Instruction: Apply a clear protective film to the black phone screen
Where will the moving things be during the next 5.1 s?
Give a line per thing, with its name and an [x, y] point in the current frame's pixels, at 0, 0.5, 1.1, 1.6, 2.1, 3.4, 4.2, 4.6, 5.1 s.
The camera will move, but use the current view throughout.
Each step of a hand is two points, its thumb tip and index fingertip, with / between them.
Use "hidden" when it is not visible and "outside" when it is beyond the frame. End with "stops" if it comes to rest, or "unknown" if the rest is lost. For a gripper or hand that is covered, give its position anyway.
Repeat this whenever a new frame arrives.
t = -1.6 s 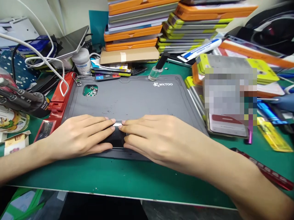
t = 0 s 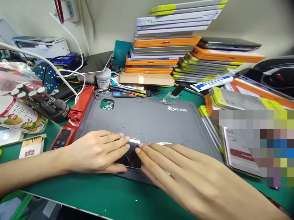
black smartphone: [129, 153] [128, 154] [127, 157] [119, 156] [108, 155] [106, 152] [107, 150] [107, 150] [109, 151]
left hand: [128, 169]/[129, 147] [126, 168]/[128, 147] [128, 172]/[126, 148] [121, 163]/[118, 148] [32, 163]/[24, 149] [92, 145]/[101, 143] [92, 162]/[102, 144] stops
right hand: [158, 168]/[139, 156] [153, 173]/[138, 162] [158, 176]/[137, 166] [134, 175]/[131, 163] [134, 179]/[132, 161] [142, 177]/[127, 168] [138, 173]/[127, 166] [138, 172]/[128, 167] [141, 173]/[129, 167]

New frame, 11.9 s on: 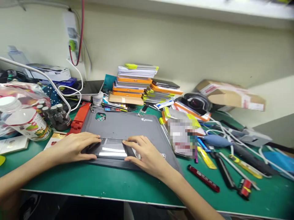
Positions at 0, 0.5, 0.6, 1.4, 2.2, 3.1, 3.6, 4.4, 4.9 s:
black smartphone: [108, 148] [101, 158] [100, 159] [102, 157] [90, 165] stops
white cleaning wipe: [135, 150] [135, 150] [135, 150] [135, 150] [124, 154] [121, 156] [116, 144] [112, 149] [105, 145]
left hand: [95, 157]/[100, 142] [94, 160]/[100, 137] [94, 160]/[100, 137] [95, 160]/[101, 136] [88, 140]/[93, 135] [86, 139]/[91, 136] [83, 138]/[84, 140] [82, 138]/[82, 142] [83, 141]/[82, 144]
right hand: [125, 158]/[124, 144] [123, 171]/[122, 155] [122, 174]/[122, 157] [127, 175]/[125, 163] [126, 167]/[123, 157] [116, 177]/[115, 158] [108, 161]/[109, 145] [106, 167]/[106, 150] [99, 162]/[100, 147]

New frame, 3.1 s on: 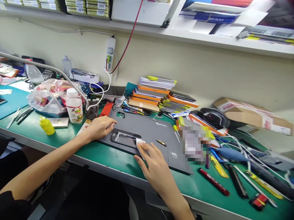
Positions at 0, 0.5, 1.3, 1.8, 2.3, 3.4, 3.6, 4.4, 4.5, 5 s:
white cleaning wipe: [140, 143] [136, 134] [133, 137] [127, 133] [138, 147] [118, 131] [113, 129] [114, 130] [115, 130] [137, 146]
left hand: [113, 125]/[116, 124] [111, 123]/[110, 127] [110, 124]/[109, 128] [109, 127]/[107, 130] stops
right hand: [135, 157]/[135, 144] [129, 144]/[130, 134] [128, 148]/[127, 137] [122, 144]/[122, 135] [136, 162]/[136, 146] [114, 142]/[114, 134] [109, 139]/[108, 134] [113, 141]/[110, 133] [114, 141]/[111, 133] [139, 160]/[135, 147]

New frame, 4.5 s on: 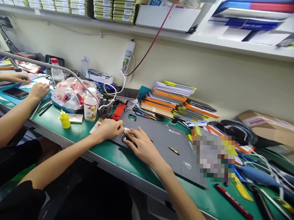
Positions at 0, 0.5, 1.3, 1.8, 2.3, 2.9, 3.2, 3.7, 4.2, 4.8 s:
white cleaning wipe: [127, 131] [149, 149] [140, 141] [125, 136] [131, 139] [126, 135] [128, 137] [150, 149] [151, 142] [147, 144]
right hand: [126, 141]/[122, 133] [150, 164]/[147, 149] [138, 154]/[136, 142] [119, 148]/[120, 137] [126, 150]/[127, 140] [122, 145]/[121, 137] [120, 148]/[125, 137] [147, 161]/[147, 151] [146, 150]/[147, 142] [140, 156]/[142, 145]

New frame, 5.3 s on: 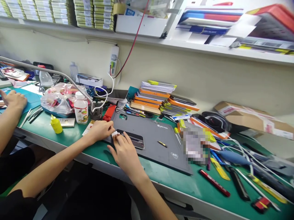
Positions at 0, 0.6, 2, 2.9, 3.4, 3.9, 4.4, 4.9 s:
white cleaning wipe: [115, 134] [139, 142] [141, 136] [119, 130] [136, 142] [124, 136] [128, 139] [143, 147]
left hand: [111, 127]/[110, 129] [112, 129]/[110, 130] [121, 125]/[125, 127] [118, 125]/[122, 125] [121, 124]/[123, 126] [119, 123]/[123, 124] [119, 122]/[124, 123] [124, 129]/[125, 129]
right hand: [109, 145]/[110, 136] [139, 150]/[138, 144] [143, 147]/[139, 137] [119, 137]/[116, 136] [138, 148]/[134, 144] [119, 145]/[118, 137] [128, 149]/[125, 139] [143, 154]/[142, 145]

